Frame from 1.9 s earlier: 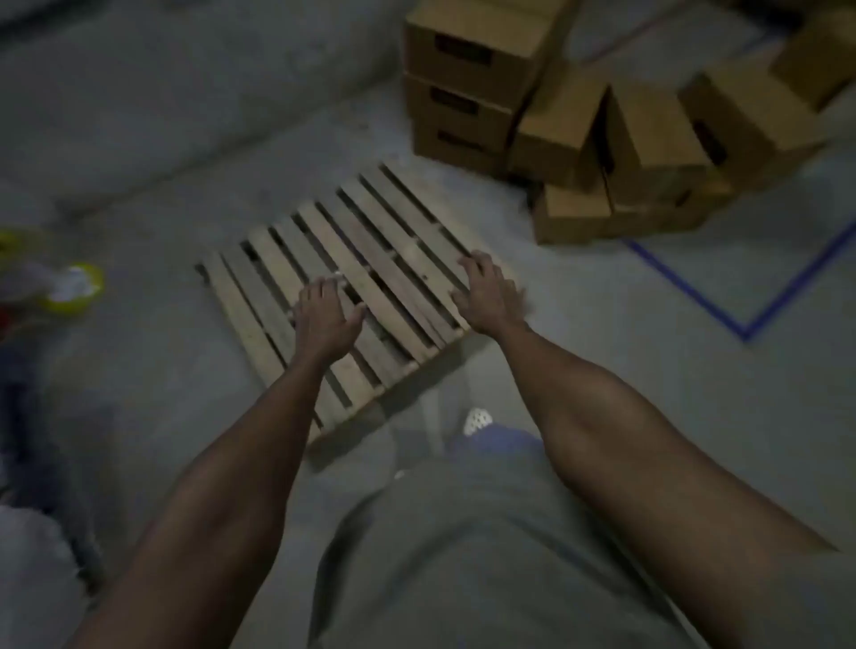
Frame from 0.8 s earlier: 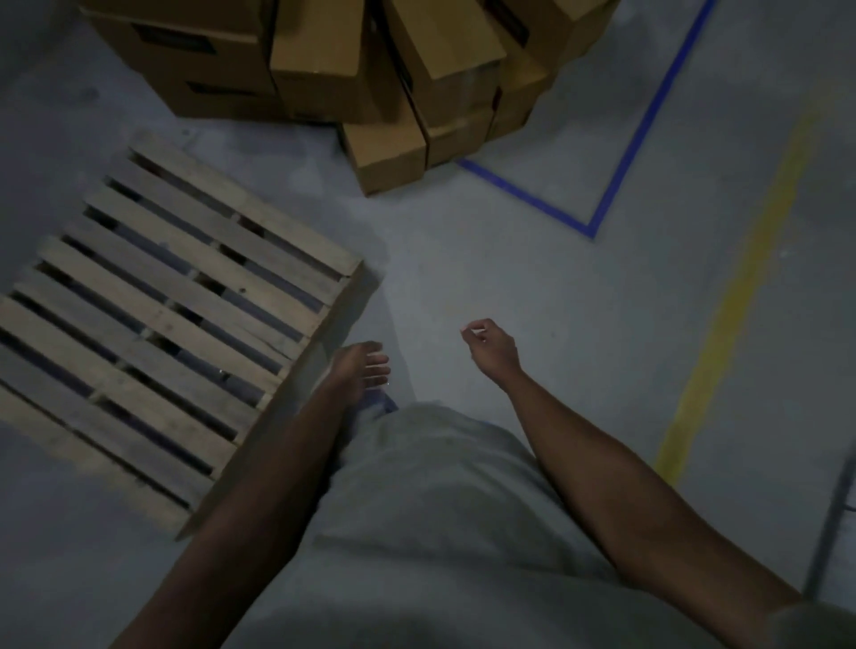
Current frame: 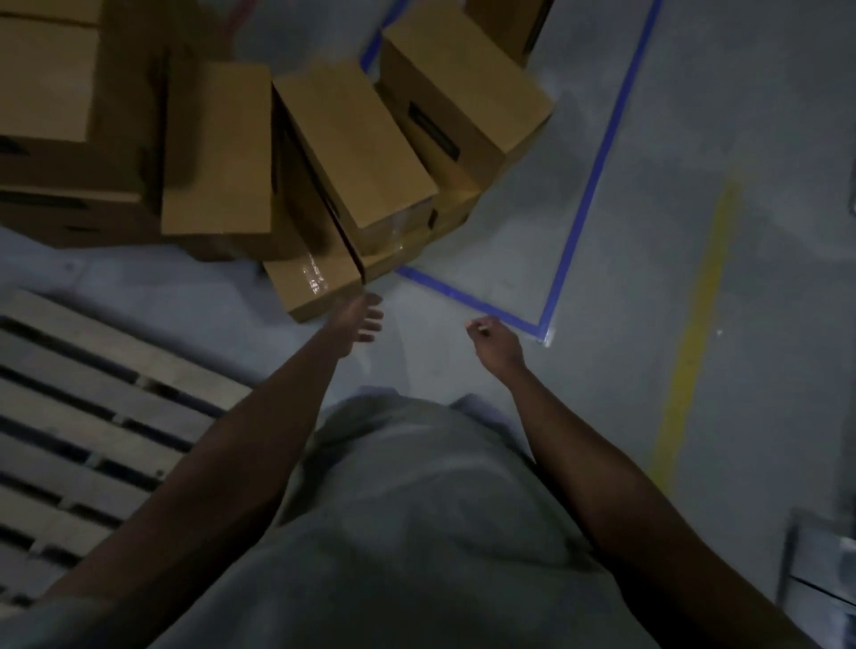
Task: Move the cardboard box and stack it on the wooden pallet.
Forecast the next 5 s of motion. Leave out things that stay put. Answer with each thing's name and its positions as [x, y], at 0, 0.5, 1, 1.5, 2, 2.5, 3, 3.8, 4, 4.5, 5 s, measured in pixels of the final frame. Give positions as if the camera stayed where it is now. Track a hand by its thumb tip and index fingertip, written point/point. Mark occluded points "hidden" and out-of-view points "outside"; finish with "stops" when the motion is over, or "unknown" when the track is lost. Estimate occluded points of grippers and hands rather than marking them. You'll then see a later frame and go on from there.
brown cardboard box: [356, 154] [356, 154] [368, 164] [358, 129] [368, 262] [346, 403] [341, 608] outside outside outside outside
left hand: [373, 298]/[381, 308] [349, 209]/[357, 213] [374, 196]/[354, 200] [357, 147]/[314, 159] [287, 196]/[252, 214] [238, 451]/[196, 492] outside outside outside outside outside
right hand: [467, 326]/[470, 333] [411, 197]/[413, 204] [405, 185]/[429, 170] [407, 133]/[431, 122] [380, 156]/[402, 158] [340, 360]/[351, 350] outside outside outside outside outside

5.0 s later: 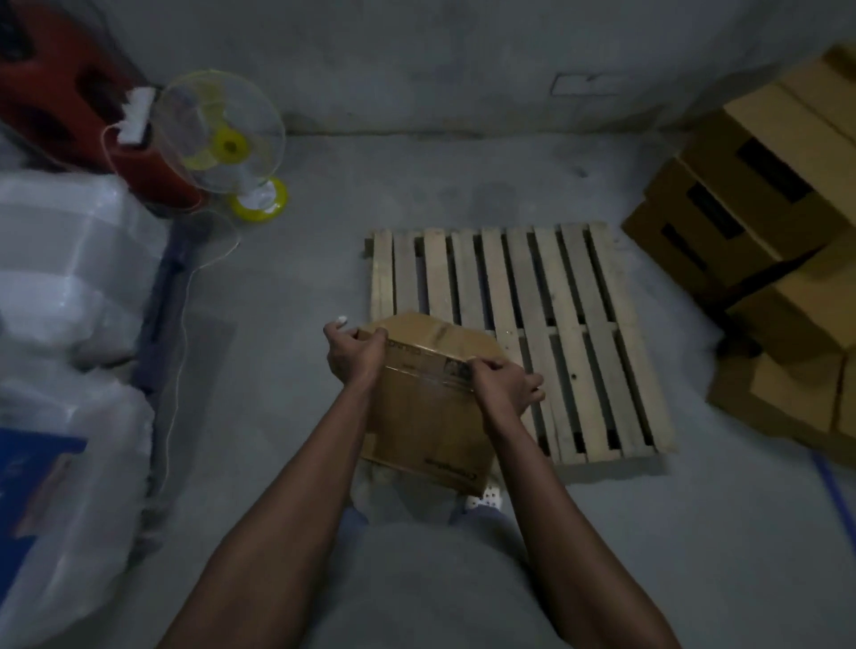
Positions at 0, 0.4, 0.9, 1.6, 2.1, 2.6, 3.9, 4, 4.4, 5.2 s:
brown cardboard box: [428, 399] [393, 355] [383, 339] [398, 265] [424, 282] [430, 300] [425, 291] [426, 293] [428, 284] [451, 237]
left hand: [380, 331]/[344, 322] [364, 262]/[341, 241] [412, 241]/[401, 222] [360, 191]/[342, 179] [397, 314]/[378, 314] [398, 333]/[373, 331] [418, 332]/[394, 337] [439, 326]/[424, 338] [381, 268]/[357, 254] [381, 258]/[368, 254]
right hand: [475, 361]/[479, 366] [400, 337]/[410, 342] [406, 338]/[408, 346] [406, 232]/[411, 248] [441, 307]/[442, 316] [435, 346]/[463, 327] [451, 314]/[472, 300] [470, 302]/[489, 286] [475, 307]/[499, 313] [491, 255]/[523, 257]

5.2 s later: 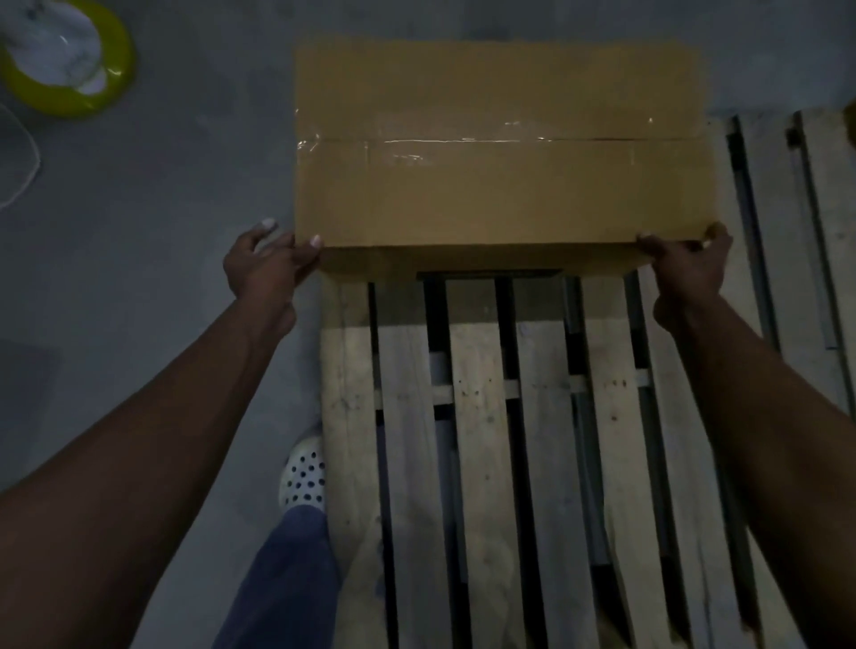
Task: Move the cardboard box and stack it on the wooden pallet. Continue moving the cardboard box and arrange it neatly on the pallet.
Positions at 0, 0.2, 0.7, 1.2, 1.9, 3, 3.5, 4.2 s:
brown cardboard box: [502, 155] [507, 145] [486, 144] [472, 144] [459, 151] stops
left hand: [319, 244]/[284, 228] [312, 229]/[274, 211] [310, 225]/[264, 220] [305, 232]/[257, 227] outside unknown
right hand: [634, 229]/[706, 227] [640, 224]/[720, 216] [634, 221]/[709, 212] [648, 226]/[712, 198] outside unknown

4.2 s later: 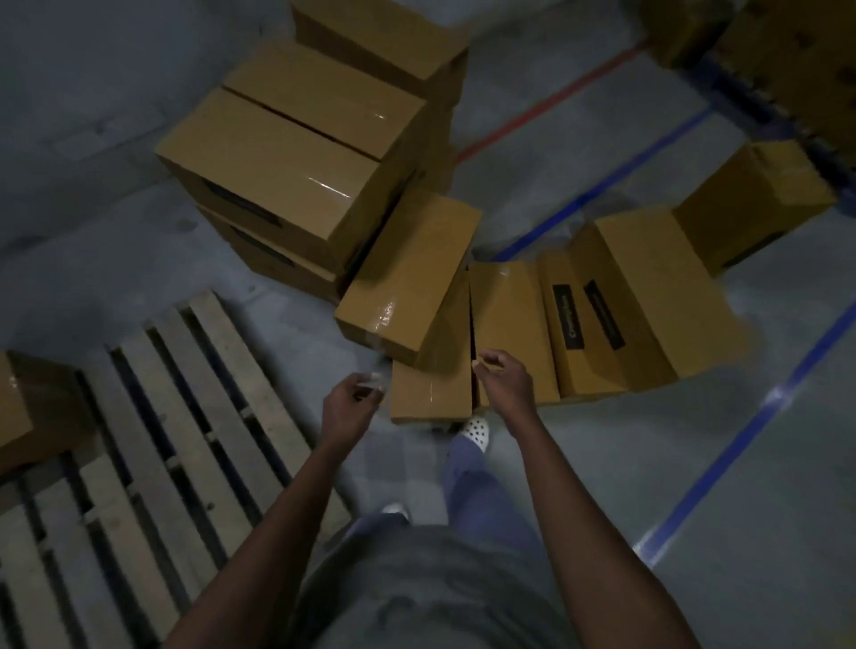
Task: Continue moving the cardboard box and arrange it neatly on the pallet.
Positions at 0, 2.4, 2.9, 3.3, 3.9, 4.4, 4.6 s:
brown cardboard box: [408, 273] [317, 641] outside outside outside outside outside
left hand: [383, 389]/[379, 381] outside unknown
right hand: [476, 363]/[477, 354] [410, 513]/[438, 490] outside outside outside outside outside

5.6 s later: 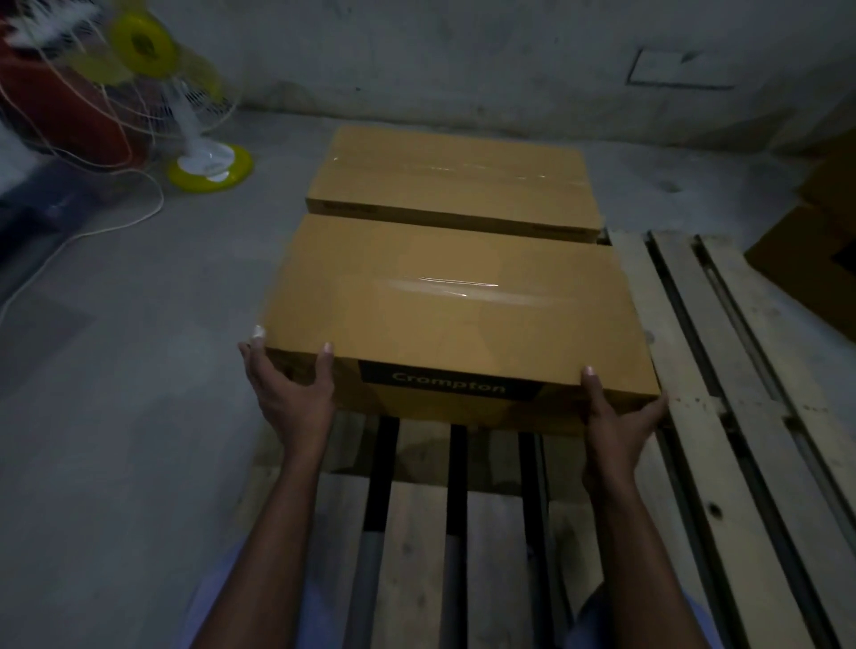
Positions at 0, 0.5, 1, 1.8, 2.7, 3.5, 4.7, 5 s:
brown cardboard box: [455, 316] [452, 301] [448, 296] [442, 298] [443, 297] [428, 315] stops
left hand: [325, 347]/[259, 334] [325, 318]/[255, 305] [326, 320]/[248, 303] [322, 322]/[245, 309] [332, 325]/[247, 292] [401, 360]/[336, 268] unknown
right hand: [588, 370]/[666, 390] [580, 352]/[649, 370] [581, 351]/[651, 364] [573, 345]/[644, 358] [581, 346]/[644, 348] [611, 352]/[657, 326] unknown

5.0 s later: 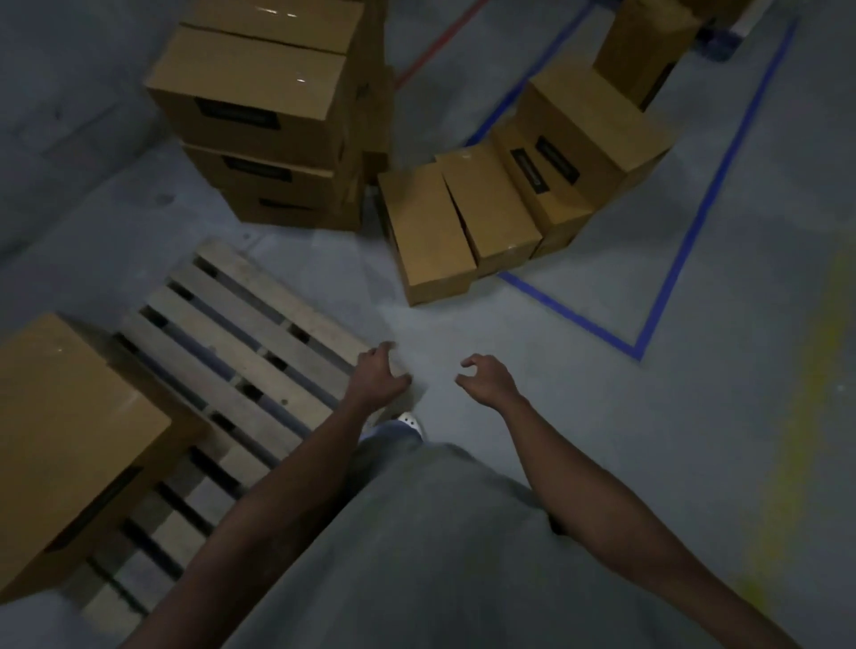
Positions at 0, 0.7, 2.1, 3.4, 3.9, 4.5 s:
brown cardboard box: [425, 233] [425, 233] [448, 253] [330, 522] [228, 611] [163, 554]
left hand: [411, 379]/[389, 351] [442, 224]/[418, 219] [403, 137]/[378, 139] outside outside [141, 600]/[120, 618]
right hand: [455, 379]/[463, 368] [490, 231]/[492, 230] [462, 125]/[472, 135] [240, 559]/[238, 511] outside [104, 582]/[104, 552]

